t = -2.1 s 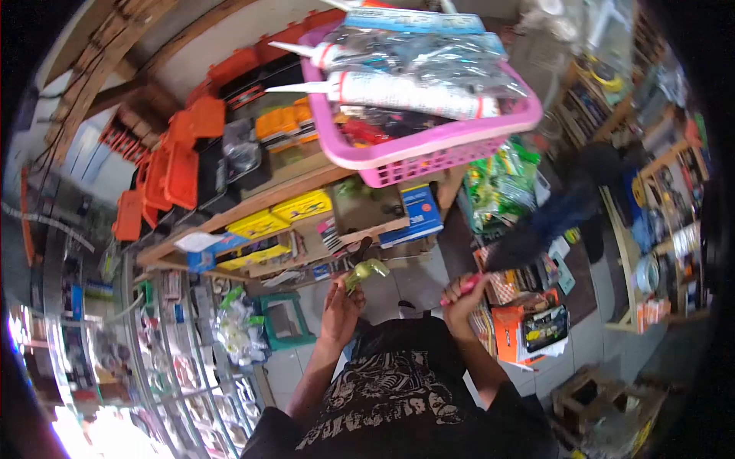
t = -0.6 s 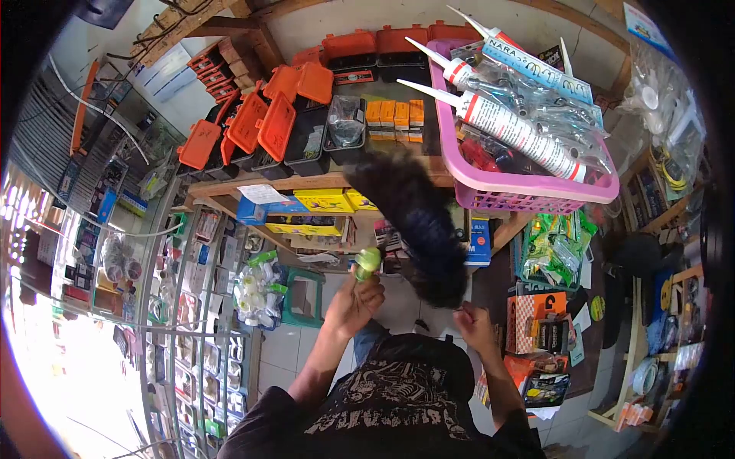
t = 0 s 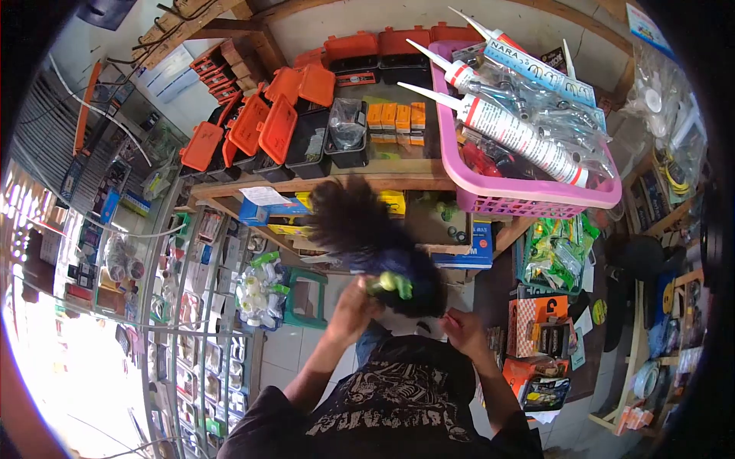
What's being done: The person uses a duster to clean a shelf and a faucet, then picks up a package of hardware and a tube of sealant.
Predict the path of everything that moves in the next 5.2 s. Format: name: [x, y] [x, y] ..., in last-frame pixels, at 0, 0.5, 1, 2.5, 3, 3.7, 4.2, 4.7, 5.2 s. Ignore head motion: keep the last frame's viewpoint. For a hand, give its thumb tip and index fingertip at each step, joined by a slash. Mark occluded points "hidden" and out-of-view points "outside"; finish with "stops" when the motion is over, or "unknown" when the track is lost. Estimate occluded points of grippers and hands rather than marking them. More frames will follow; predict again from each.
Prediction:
black and blue feather duster with pink handle: [377, 243] [377, 258] [367, 248] [369, 253] [359, 278] [421, 232] [572, 305] [552, 304] [552, 304]
green plastic faucet: [390, 283] [338, 270] [341, 263] [349, 274] [355, 271] [365, 268] [386, 279] [400, 270] [430, 237]
left hand: [353, 276]/[369, 275] [335, 276]/[332, 259] [343, 268]/[344, 252] [340, 295]/[352, 283] [339, 307]/[357, 294] [354, 296]/[360, 285] [371, 300]/[376, 287] [378, 265]/[385, 264] [415, 234]/[421, 233]
right hand: [437, 323]/[445, 322] [443, 330]/[450, 329] [423, 324]/[430, 324] [436, 317]/[441, 320] [438, 327]/[448, 328] [455, 325]/[458, 329] [536, 309]/[519, 307] [500, 316]/[493, 316] [448, 244]/[442, 247]

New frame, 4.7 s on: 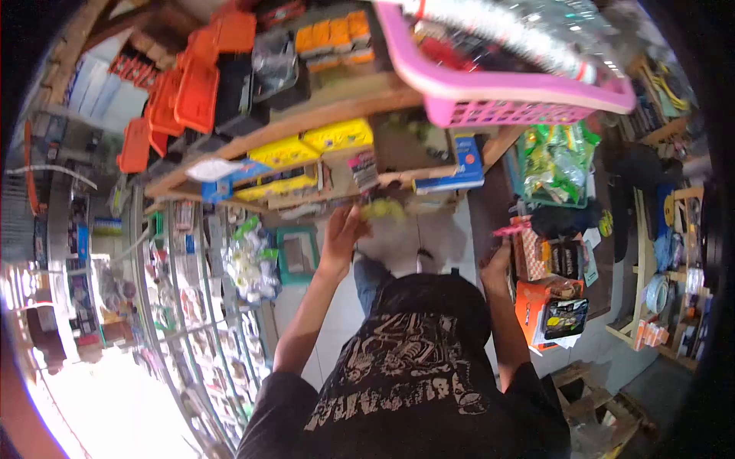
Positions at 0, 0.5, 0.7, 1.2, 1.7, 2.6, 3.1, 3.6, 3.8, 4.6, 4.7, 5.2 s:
black and blue feather duster with pink handle: [560, 220] [560, 220] [560, 220] [560, 220] [560, 220] [560, 220] [560, 220] [572, 220] [597, 220] [320, 196] [318, 195] [237, 248]
green plastic faucet: [380, 210] [408, 165] [404, 131] [413, 133] hidden hidden hidden hidden hidden hidden hidden hidden
red plastic faucet: [446, 52] [446, 52] [446, 52] [446, 52] [446, 52] [427, 23] [401, 224] [414, 228] [416, 228] [307, 217] [286, 212] hidden
left hand: [353, 210]/[361, 208] [388, 164]/[395, 162] [394, 115]/[406, 115] [412, 126]/[410, 111] [392, 101]/[385, 84] [378, 10]/outside [381, 227]/[395, 232] [395, 238]/[413, 242] [395, 237]/[412, 244] [302, 223]/[311, 214] [277, 227]/[287, 221] [213, 239]/[210, 228]
right hand: [504, 237]/[496, 238] [431, 169]/[424, 173] [433, 122]/[430, 121] [434, 127]/[427, 127] [555, 103]/[538, 88] [695, 176]/[671, 129] [505, 232]/[521, 231] [530, 210]/[521, 221] [529, 221]/[516, 235] [386, 292]/[389, 273] [378, 296]/[381, 274] [324, 312]/[320, 294]

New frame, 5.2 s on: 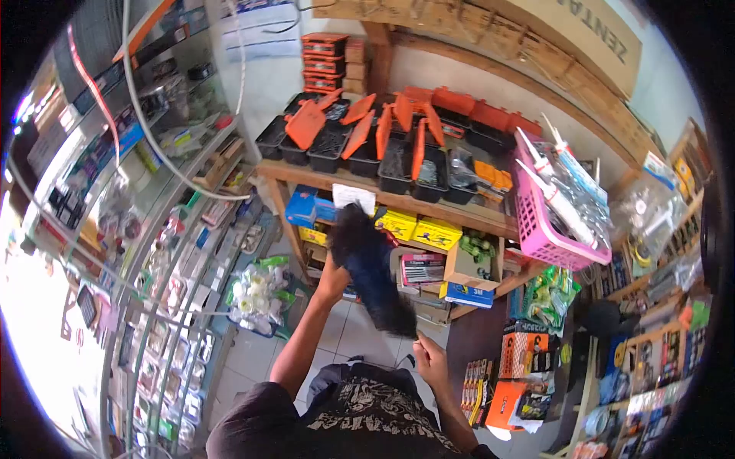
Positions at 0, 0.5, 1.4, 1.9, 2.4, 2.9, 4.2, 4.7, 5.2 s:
black and blue feather duster with pink handle: [371, 270] [363, 275] [351, 276] [341, 278] [377, 264] [405, 261] [392, 267] [399, 252] [469, 250]
red plastic faucet: hidden hidden hidden hidden [358, 270] [359, 250] hidden [376, 274] [390, 295]
left hand: [352, 251]/[348, 241] [333, 261]/[331, 255] [315, 269]/[311, 260] [312, 264]/[313, 263] [346, 276]/[343, 269] [338, 269]/[349, 254] [361, 294]/[371, 292] [373, 280]/[373, 262] [383, 306]/[385, 291]
right hand: [417, 345]/[419, 331] [409, 344]/[408, 331] [397, 344]/[396, 332] [396, 346]/[397, 332] [398, 345]/[395, 333] [415, 346]/[415, 332] [415, 349]/[416, 337] [416, 347]/[417, 332] [442, 351]/[437, 344]

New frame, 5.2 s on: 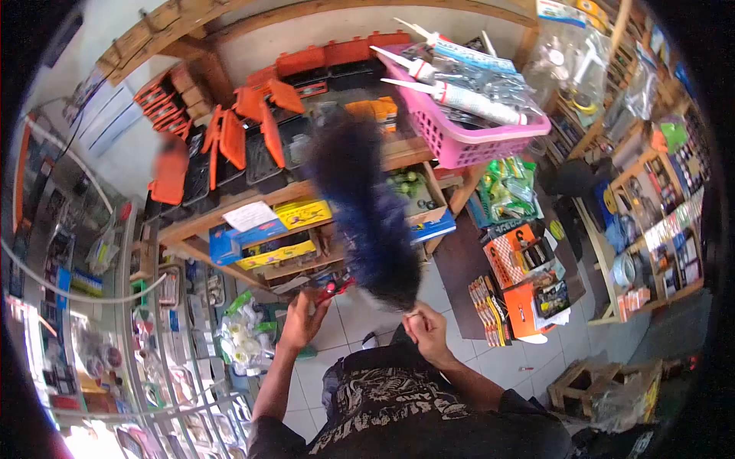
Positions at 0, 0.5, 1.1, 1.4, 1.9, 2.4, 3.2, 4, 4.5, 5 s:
black and blue feather duster with pink handle: [365, 212] [559, 202] [521, 231] stops
red plastic faucet: [331, 289] [343, 295] [343, 292] [358, 276] [398, 244] [397, 182] hidden hidden hidden hidden
chrome faucet in clear bag with blue label: [488, 83] [488, 83] [488, 83] [488, 83] [488, 83] [488, 83] [488, 83] [495, 87] [502, 85] [530, 71]
left hand: [329, 305]/[320, 290] [330, 310]/[325, 299] [330, 300]/[327, 296] [340, 279]/[343, 281] [380, 240]/[386, 247] [396, 173]/[399, 175] [413, 173]/[415, 174] [446, 143]/[442, 135] [478, 96]/[465, 74] [477, 101]/[463, 75]
right hand: [410, 318]/[403, 312] [522, 233]/[516, 233] [494, 239]/[488, 246] [492, 243]/[488, 246] [452, 254]/[455, 248] [423, 168]/[422, 166] [539, 118]/[526, 118] [501, 79]/[514, 79] [514, 74]/[528, 102] [552, 77]/[552, 73]

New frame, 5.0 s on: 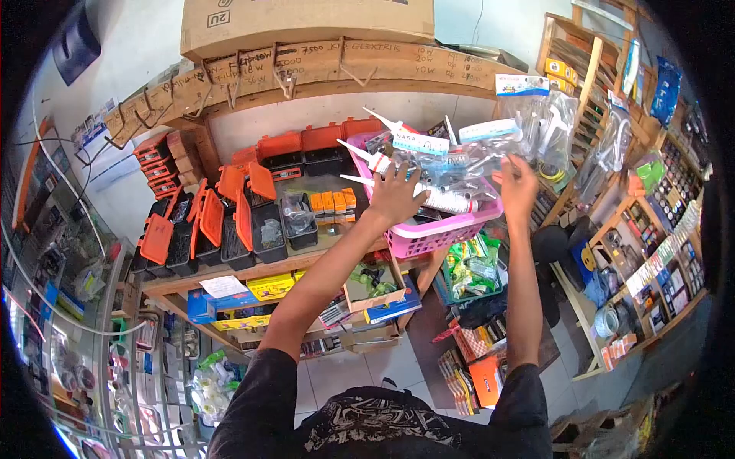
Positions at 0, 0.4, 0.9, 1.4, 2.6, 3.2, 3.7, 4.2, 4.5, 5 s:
black and blue feather duster with pink handle: [482, 310] [482, 310] [482, 310] [484, 306] [311, 302] [300, 319] [302, 313] [299, 295] [296, 312] [267, 332]
chrome faucet in clear bag with blue label: [480, 158] [423, 275] [356, 310] [343, 314] [305, 275] [306, 272] [295, 273] [298, 313] [282, 338] [308, 374]
left hand: [426, 194]/[416, 168] [420, 285]/[425, 273] [328, 309]/[350, 302] [312, 317]/[335, 309] [279, 300]/[297, 290] [275, 292]/[293, 281] [259, 295]/[274, 281] [279, 315]/[289, 312] [260, 314]/[281, 324] [283, 366]/[287, 357]
right hand: [501, 161]/[503, 156] [454, 306]/[456, 297] [452, 332]/[450, 335] [454, 316]/[445, 320] [372, 363]/[372, 350] [375, 370]/[375, 356] [373, 372]/[372, 371] [356, 370]/[356, 363] [368, 367]/[369, 360] [358, 367]/[356, 357]

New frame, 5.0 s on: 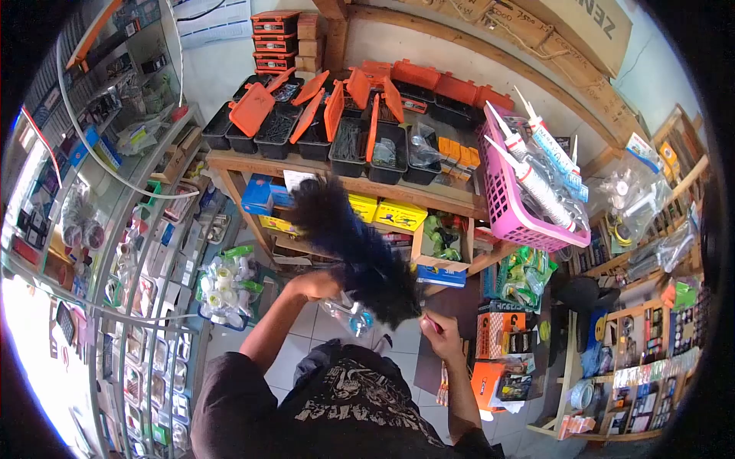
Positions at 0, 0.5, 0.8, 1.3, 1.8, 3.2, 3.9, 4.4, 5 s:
black and blue feather duster with pink handle: [358, 252] [333, 248] [332, 279] [342, 262] [313, 269] [317, 243] [422, 179] [372, 188] [306, 276]
chrome faucet in clear bag with blue label: [354, 308] [359, 283] [335, 239] [314, 242] [325, 230] [317, 291] [334, 305] [354, 310] [316, 244]
left hand: [336, 290]/[342, 282] [331, 289]/[343, 264] [297, 245]/[311, 237] [291, 241]/[315, 233] [331, 272]/[336, 257] [321, 274]/[334, 276] [337, 305]/[344, 320] [303, 292]/[362, 294] [258, 268]/[293, 246]
right hand: [422, 322]/[420, 311] [394, 332]/[393, 325] [393, 343]/[393, 335] [384, 340]/[384, 336] [376, 333]/[374, 330] [398, 326]/[397, 320] [398, 307]/[414, 299] [384, 301]/[400, 294] [378, 333]/[378, 330]

